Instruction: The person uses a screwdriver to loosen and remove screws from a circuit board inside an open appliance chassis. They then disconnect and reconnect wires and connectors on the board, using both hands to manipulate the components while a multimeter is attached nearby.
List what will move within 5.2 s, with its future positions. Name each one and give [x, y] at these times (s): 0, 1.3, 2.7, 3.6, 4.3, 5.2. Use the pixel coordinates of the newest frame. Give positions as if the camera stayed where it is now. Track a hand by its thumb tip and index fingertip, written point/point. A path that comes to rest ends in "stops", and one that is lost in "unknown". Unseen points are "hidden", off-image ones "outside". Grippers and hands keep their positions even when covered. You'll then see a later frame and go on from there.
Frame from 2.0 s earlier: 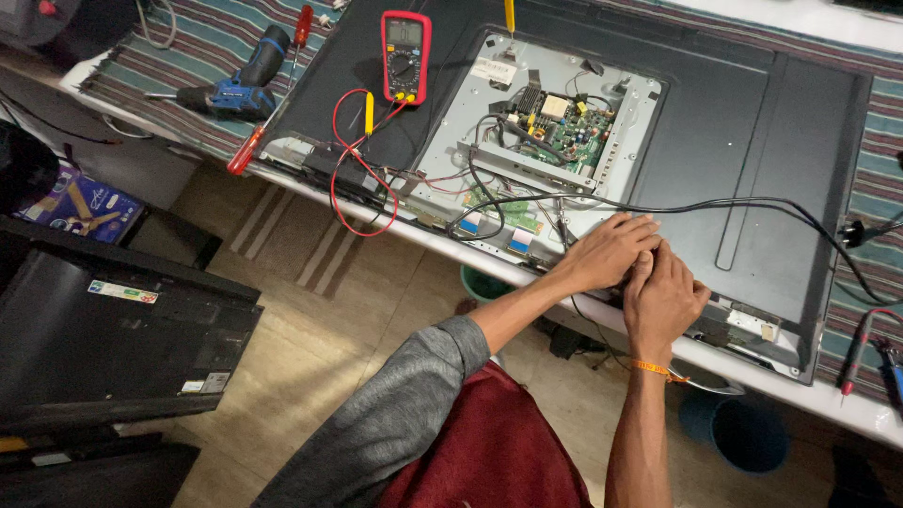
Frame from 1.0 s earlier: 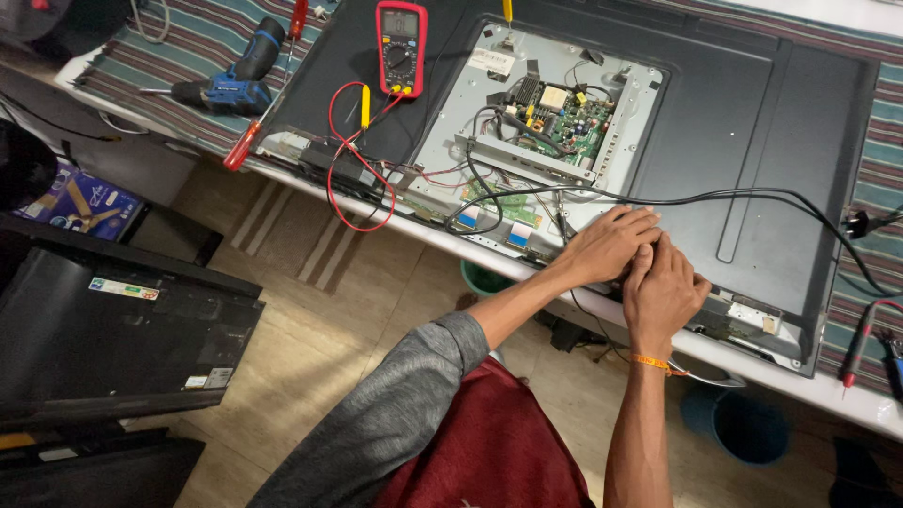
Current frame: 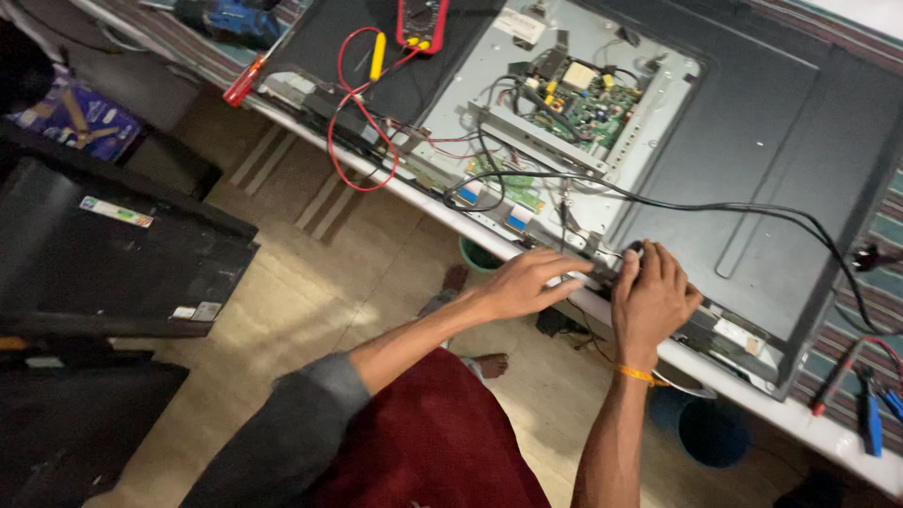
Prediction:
long red-handled screwdriver: [261, 63] [223, 17] outside [739, 38] [772, 33] outside
left hand: [576, 288]/[585, 269] [165, 24]/[167, 30] [488, 114]/[508, 110] [620, 180]/[641, 160] [628, 186]/[632, 178] [625, 190]/[635, 182]
right hand: [633, 252]/[648, 242] [647, 220]/[647, 210] [721, 63]/[701, 59] [806, 92]/outside [795, 76]/outside [741, 73]/outside

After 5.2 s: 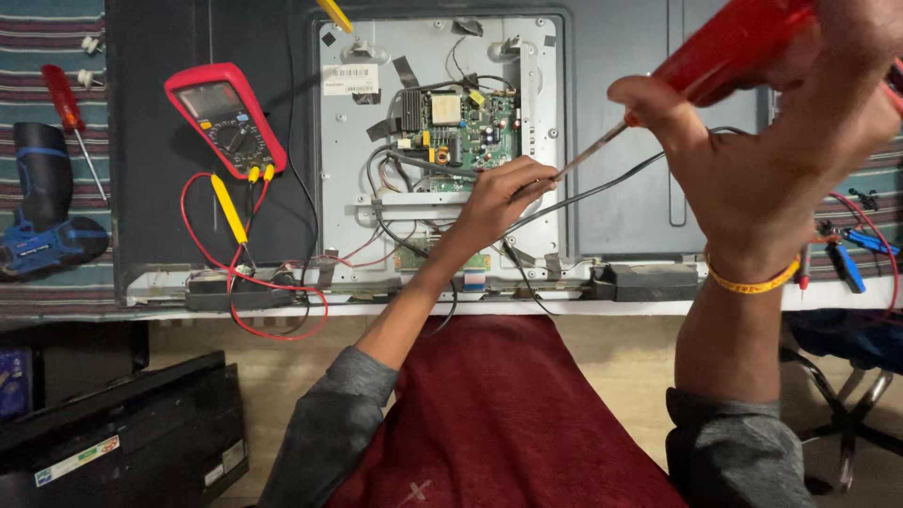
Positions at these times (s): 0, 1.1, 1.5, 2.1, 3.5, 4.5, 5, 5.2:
long red-handled screwdriver: [634, 117] [647, 176] [675, 145] [643, 134] [883, 166] outside outside outside
left hand: [552, 190]/[556, 176] [616, 198]/[577, 185] [603, 193]/[583, 174] [588, 189]/[594, 173] [618, 153]/[621, 136] [564, 41]/[563, 40] [565, 49]/[559, 34] [564, 0]/outside
right hand: [628, 104]/outside [598, 184]/[610, 174] [602, 151]/[607, 139] [602, 171]/[606, 133] [789, 165]/[836, 150] outside outside outside

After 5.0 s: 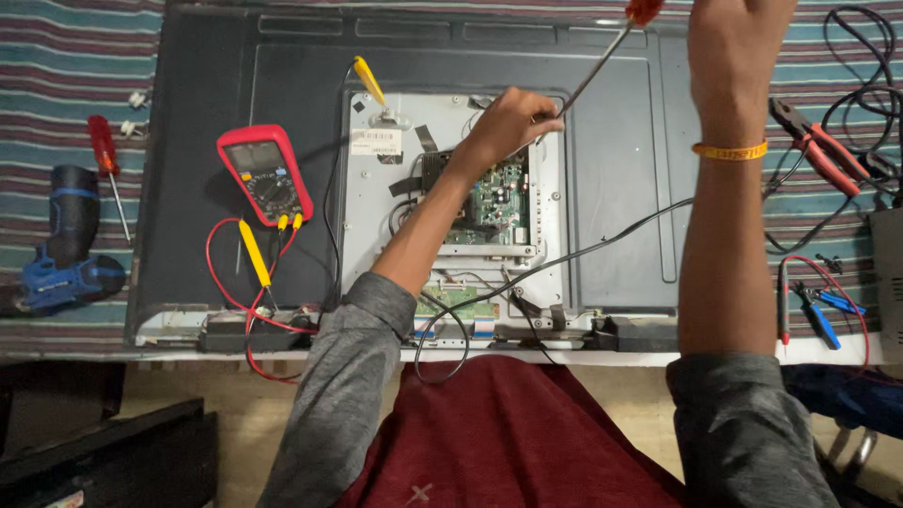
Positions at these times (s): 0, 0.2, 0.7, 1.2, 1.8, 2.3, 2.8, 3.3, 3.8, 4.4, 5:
long red-handled screwdriver: [628, 25] [622, 41] [598, 40] [598, 46] [608, 36] [778, 61] [898, 179] [874, 214] [877, 214] [881, 229] [879, 231]
left hand: [565, 125]/[559, 112] [565, 87]/[568, 75] [592, 73]/[580, 57] [583, 105]/[554, 90] [582, 102]/[569, 69] [542, 156]/[547, 139] [551, 150]/[553, 143] [528, 140]/[547, 133] [513, 217]/[527, 214] [517, 240]/[570, 231] [511, 234]/[538, 236]
right hand: outside/[676, 7] outside/[666, 8] [576, 57]/[591, 37] [580, 55]/[583, 40] [571, 63]/[581, 53] [712, 72]/[764, 27] [829, 166]/[889, 131] [856, 212]/outside [847, 204]/[883, 175] [839, 213]/[882, 190] [829, 217]/[866, 192]

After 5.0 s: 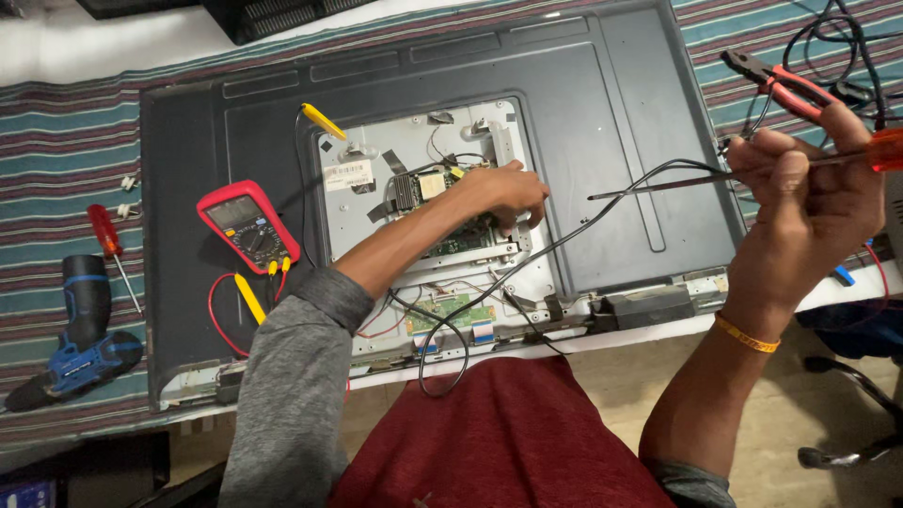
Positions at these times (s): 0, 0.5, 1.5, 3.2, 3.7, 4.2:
long red-handled screwdriver: [840, 159] [864, 175] [637, 127] [521, 47] [528, 49] [519, 68]
perforated metal bracket strip: [512, 181] [558, 157] [581, 144] stops
left hand: [499, 235]/[526, 232] [582, 190]/[582, 195] [522, 216]/[539, 200] [530, 96]/[532, 85] [529, 106]/[516, 99] [518, 117]/[509, 103]
right hand: [787, 156]/[818, 124] [820, 177]/[862, 139] [666, 134]/[687, 72] outside [518, 72]/[511, 42] [499, 93]/[505, 79]

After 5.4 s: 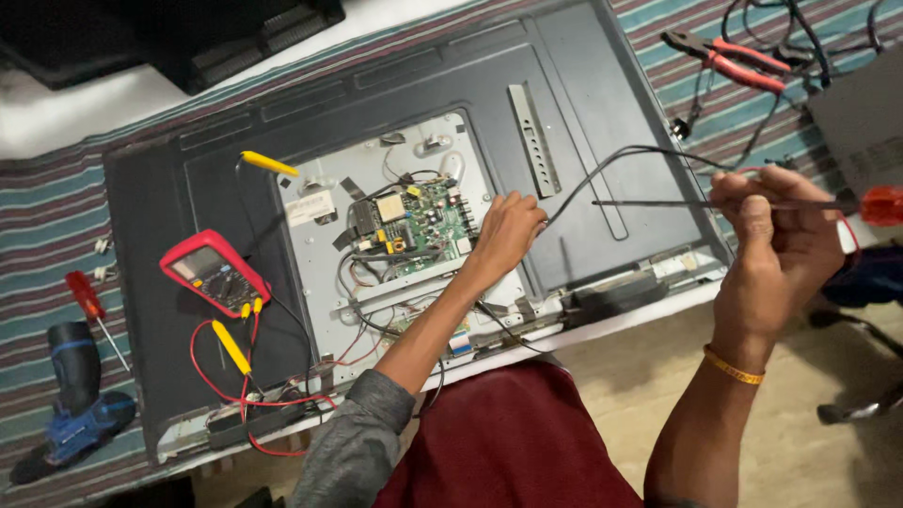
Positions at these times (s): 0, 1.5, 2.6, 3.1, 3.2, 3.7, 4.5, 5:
long red-handled screwdriver: [825, 206] [643, 357] [448, 238] [413, 225] [410, 226] [407, 227] [391, 238] [457, 222]
black power cord: [562, 209] [453, 260] [364, 270] stops
left hand: [541, 225]/[540, 221] [436, 309]/[431, 297] [446, 263]/[456, 249] [441, 260]/[448, 248] [442, 260]/[449, 248] [441, 262]/[448, 252] [428, 250]/[437, 239] [454, 249]/[451, 235]
right hand: [753, 196]/[769, 173] [683, 374]/[728, 352] [487, 230]/[535, 197] [438, 209]/[460, 147] [432, 206]/[454, 145] [431, 210]/[451, 148] [425, 224]/[428, 158] [443, 189]/[432, 144]

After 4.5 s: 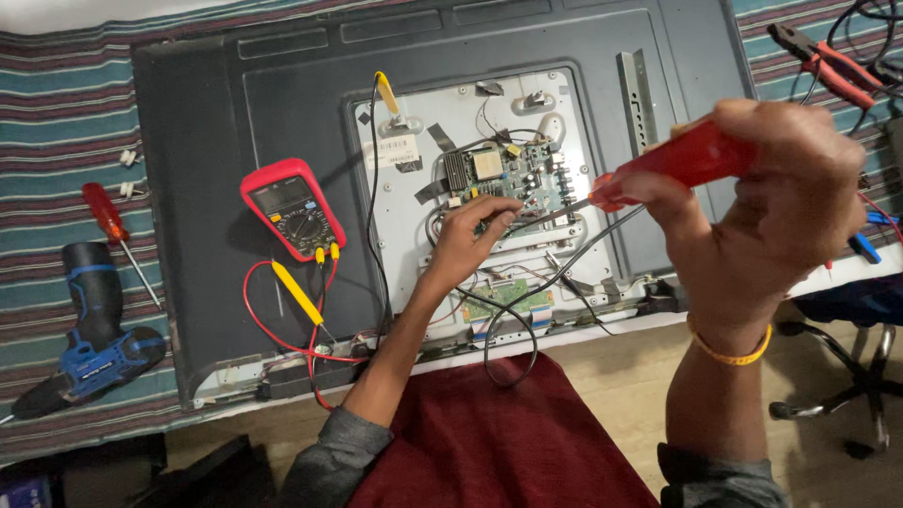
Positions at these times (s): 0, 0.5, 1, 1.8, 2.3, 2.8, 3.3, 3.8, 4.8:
long red-handled screwdriver: [595, 198] [594, 191] [565, 189] [638, 181] outside outside [884, 308] [726, 155] [559, 37]
left hand: [514, 216]/[521, 206] [561, 218]/[555, 204] [548, 227]/[551, 203] [505, 213]/[500, 191] [581, 229]/[590, 216] [635, 217]/[640, 207] [649, 260]/[666, 236] [564, 185]/[571, 171] [512, 138]/[515, 126]
right hand: [622, 187]/[727, 111] [636, 151]/[608, 99] [553, 214]/[554, 177] [602, 198]/[606, 168] [835, 277]/[869, 271] [857, 308]/[886, 308] [814, 286]/[845, 283] [733, 188]/[871, 104] [560, 23]/outside

